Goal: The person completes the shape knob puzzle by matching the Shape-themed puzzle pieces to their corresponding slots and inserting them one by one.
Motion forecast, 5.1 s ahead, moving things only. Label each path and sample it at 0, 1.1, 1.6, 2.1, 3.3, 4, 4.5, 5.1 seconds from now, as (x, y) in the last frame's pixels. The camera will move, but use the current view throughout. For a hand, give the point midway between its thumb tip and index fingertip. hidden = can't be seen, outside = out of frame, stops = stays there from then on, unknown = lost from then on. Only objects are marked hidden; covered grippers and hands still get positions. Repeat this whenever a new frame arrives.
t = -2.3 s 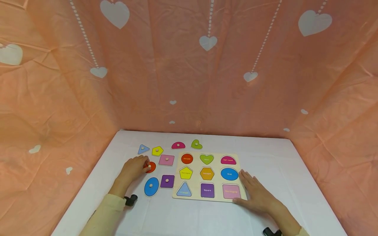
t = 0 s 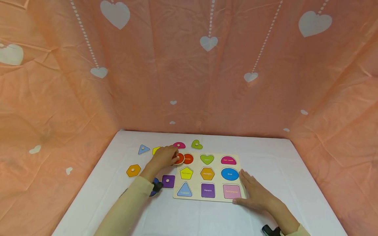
red circle puzzle piece: (178, 159) (187, 158) stops
left hand: (175, 159) (185, 158) (186, 159) (186, 159) (193, 146) stops

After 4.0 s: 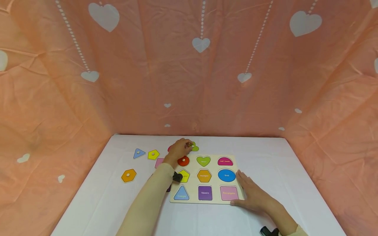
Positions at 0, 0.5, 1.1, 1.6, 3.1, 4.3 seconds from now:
green heart puzzle piece: (193, 147) (194, 147) (192, 148) (192, 149) (204, 159) (204, 160)
left hand: (191, 147) (191, 147) (190, 147) (190, 148) (202, 159) (202, 161)

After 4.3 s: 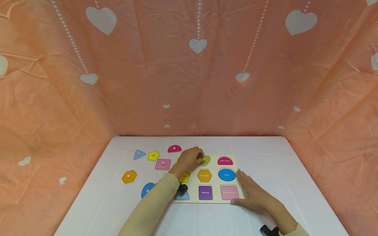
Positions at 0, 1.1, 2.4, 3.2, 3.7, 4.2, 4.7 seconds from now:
left hand: (202, 161) (202, 161) (182, 151) (175, 149) stops

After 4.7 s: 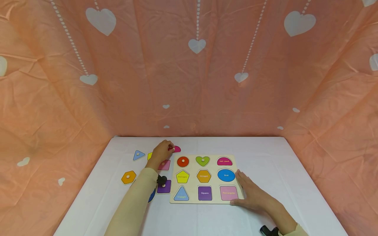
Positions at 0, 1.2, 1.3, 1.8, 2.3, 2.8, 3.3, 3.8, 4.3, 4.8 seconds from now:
magenta half-circle puzzle piece: (174, 149) (185, 149) (187, 149) (194, 151) (201, 152) (207, 154) (214, 156) (219, 157) (222, 159) (224, 159)
left hand: (172, 150) (183, 149) (184, 150) (191, 151) (198, 153) (204, 155) (210, 157) (215, 159) (219, 159) (221, 160)

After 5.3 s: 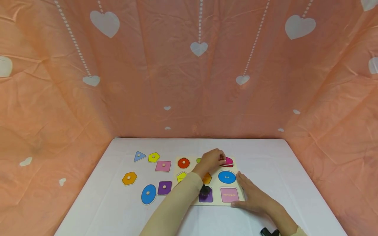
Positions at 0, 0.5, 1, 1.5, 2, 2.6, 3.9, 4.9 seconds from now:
left hand: (223, 162) (223, 162) (223, 163) (218, 163) (210, 161) (194, 158) (156, 157) (151, 157)

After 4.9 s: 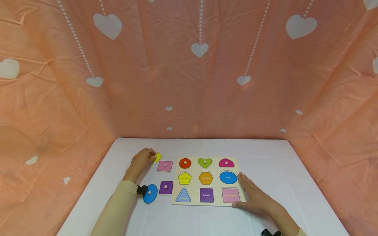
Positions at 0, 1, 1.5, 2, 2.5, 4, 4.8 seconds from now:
yellow pentagon puzzle piece: (156, 157) (155, 157) (160, 158) (166, 160) (170, 164) (185, 177) (185, 178)
left hand: (153, 157) (152, 156) (156, 157) (162, 161) (167, 165) (181, 178) (182, 178)

